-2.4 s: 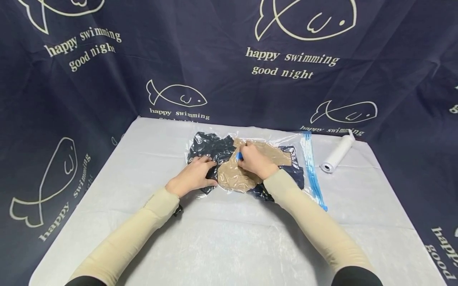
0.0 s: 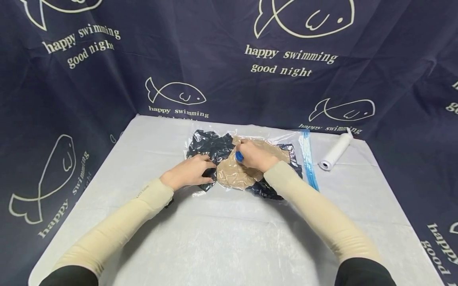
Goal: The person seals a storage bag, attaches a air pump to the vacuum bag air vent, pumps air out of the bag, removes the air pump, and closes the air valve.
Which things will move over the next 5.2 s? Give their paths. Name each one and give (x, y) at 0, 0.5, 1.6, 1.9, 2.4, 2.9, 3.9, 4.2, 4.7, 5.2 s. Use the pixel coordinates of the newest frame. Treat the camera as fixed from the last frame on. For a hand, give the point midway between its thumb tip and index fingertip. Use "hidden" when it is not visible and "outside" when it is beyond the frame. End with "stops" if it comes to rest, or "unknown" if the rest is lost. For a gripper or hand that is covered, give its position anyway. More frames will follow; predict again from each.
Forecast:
left hand: (218, 176) (218, 175) (218, 175) (218, 175) (218, 175) (219, 175) (219, 174) (219, 174) (213, 182) (210, 186)
right hand: (244, 157) (244, 156) (243, 157) (243, 158) (243, 156) (244, 156) (243, 157) (243, 155) (263, 177) (282, 192)

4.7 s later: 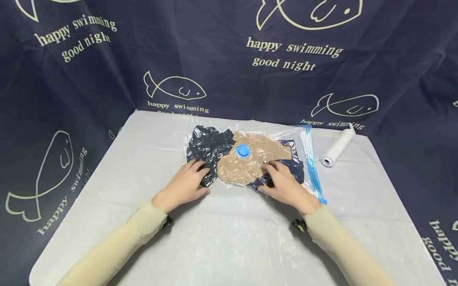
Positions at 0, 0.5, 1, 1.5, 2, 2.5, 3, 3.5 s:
blue valve cap: (243, 150) (243, 150) (243, 150) (245, 140) stops
clear vacuum bag with clothes: (253, 160) (253, 160) (253, 156) (254, 150) stops
left hand: (214, 179) (211, 184) (212, 179) (212, 169) stops
right hand: (265, 175) (284, 189) (283, 186) (281, 176) stops

